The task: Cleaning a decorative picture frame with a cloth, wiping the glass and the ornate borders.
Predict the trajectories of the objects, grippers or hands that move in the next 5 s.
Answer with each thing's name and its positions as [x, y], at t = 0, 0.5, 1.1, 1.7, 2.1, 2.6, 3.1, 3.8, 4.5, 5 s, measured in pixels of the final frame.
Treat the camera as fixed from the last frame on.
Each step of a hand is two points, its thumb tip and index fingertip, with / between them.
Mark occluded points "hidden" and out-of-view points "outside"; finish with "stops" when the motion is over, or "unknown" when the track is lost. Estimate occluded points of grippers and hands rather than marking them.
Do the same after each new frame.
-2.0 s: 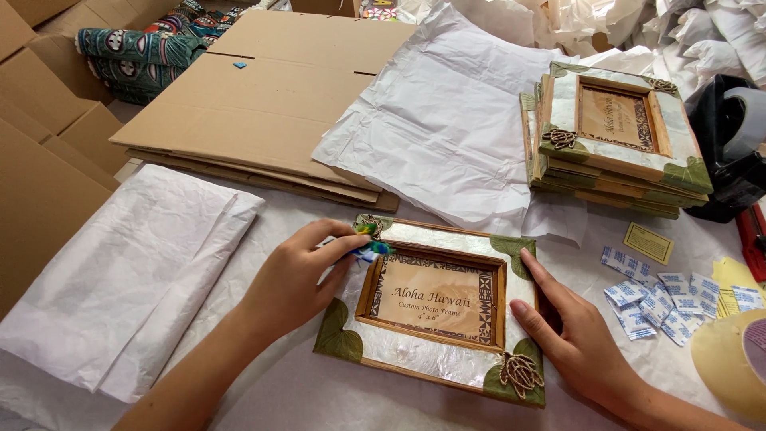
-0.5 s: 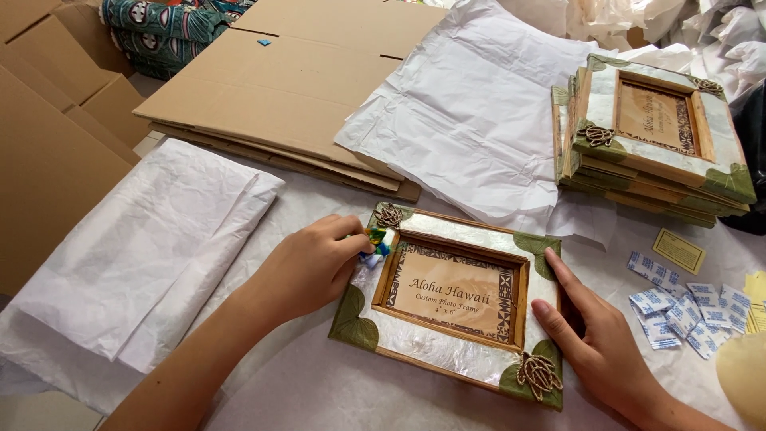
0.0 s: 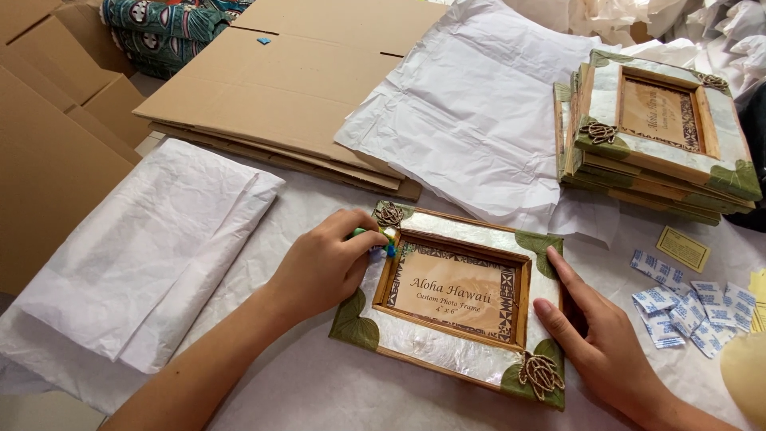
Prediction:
small blue multicolored cloth: [382, 243] [359, 240] [385, 238] [367, 242] [389, 243] [370, 257] [375, 256] [376, 245] [374, 253] [376, 243]
left hand: [364, 248]/[382, 243] [329, 248]/[353, 257] [361, 243]/[380, 238] [357, 252]/[370, 249] [384, 267]/[396, 247] [359, 262]/[359, 258] [364, 252]/[388, 247] [364, 248]/[392, 238] [348, 265]/[379, 266] [356, 250]/[385, 235]

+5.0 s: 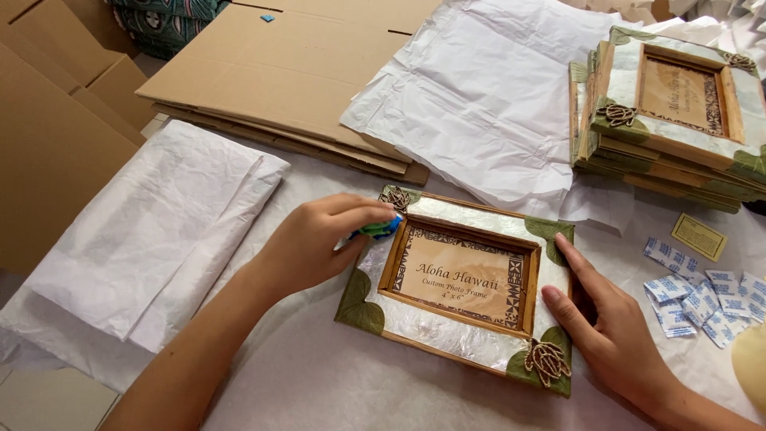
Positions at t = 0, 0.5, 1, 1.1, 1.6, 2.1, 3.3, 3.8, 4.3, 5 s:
small blue multicolored cloth: [383, 227] [380, 237] [389, 222] [396, 226] [386, 239] [385, 226] [390, 226] [391, 229] [376, 251] [392, 241]
left hand: [363, 235]/[392, 219] [354, 245]/[381, 246] [365, 227]/[392, 216] [380, 234]/[401, 224] [364, 244]/[384, 246] [365, 230]/[389, 222] [377, 232]/[397, 223] [368, 242]/[390, 243] [361, 254]/[372, 261] [368, 250]/[399, 243]

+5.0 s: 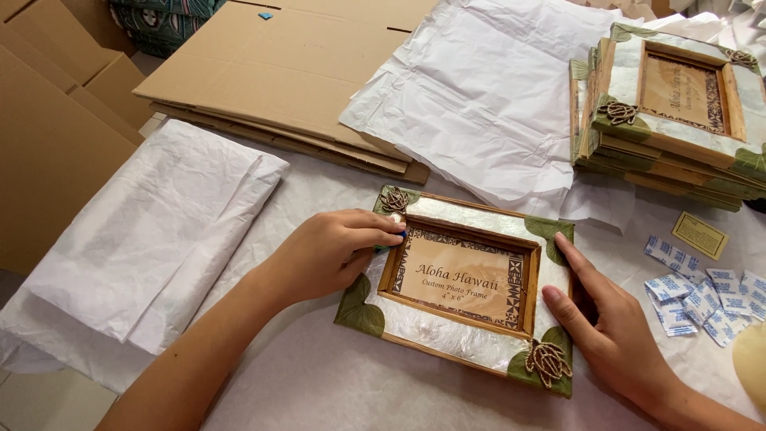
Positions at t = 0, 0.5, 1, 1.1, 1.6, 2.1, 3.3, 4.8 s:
small blue multicolored cloth: [393, 241] [377, 247] [385, 235] [387, 235] [368, 243] [389, 224] [374, 236] [379, 219]
left hand: [369, 250]/[400, 243] [350, 252]/[381, 252] [369, 238]/[398, 227] [377, 245]/[398, 228] [355, 244]/[375, 245] [385, 239]/[391, 237] [380, 246]/[386, 243] [385, 222]/[391, 203]
right hand: [553, 294]/[558, 234] [553, 294]/[558, 234] [553, 294]/[558, 234] [553, 293]/[559, 234] [555, 294]/[559, 235] [554, 294]/[559, 235] [554, 289]/[560, 232] [555, 309]/[560, 250]

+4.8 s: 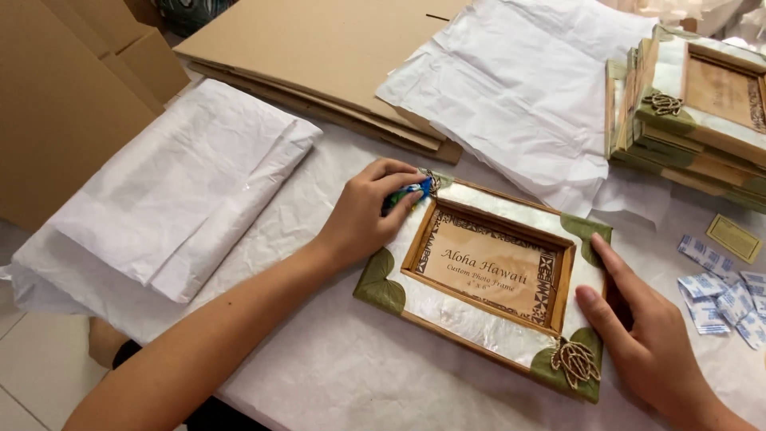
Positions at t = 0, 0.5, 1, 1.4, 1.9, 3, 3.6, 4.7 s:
Aloha Hawaii picture frame with green corners: [486, 272] [486, 268] [485, 269] [497, 266] [524, 237] [547, 218] stops
small blue multicolored cloth: [413, 190] [414, 189] [416, 185] [409, 197] [434, 201] [450, 235] [447, 165] [442, 231]
left hand: [419, 194]/[426, 176] [421, 195]/[426, 177] [414, 188]/[419, 180] [405, 205]/[409, 198] [434, 209]/[441, 199] [438, 241]/[447, 242] [436, 180]/[458, 173] [435, 236]/[439, 240]
right hand: [587, 296]/[595, 238] [586, 291]/[594, 233] [586, 290]/[593, 232] [607, 275]/[631, 215] [636, 268]/[654, 232] [633, 276]/[692, 198] [631, 278]/[695, 202] [633, 283]/[679, 194]

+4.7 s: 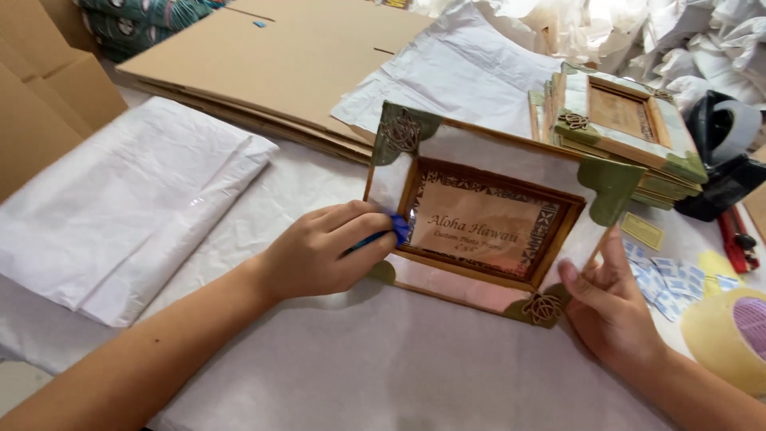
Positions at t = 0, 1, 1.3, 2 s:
small blue multicolored cloth: [393, 230] [406, 266] [400, 216] [409, 232]
left hand: [386, 234]/[390, 240] [405, 287]/[393, 283] [393, 226]/[399, 217] [397, 234]/[402, 238]

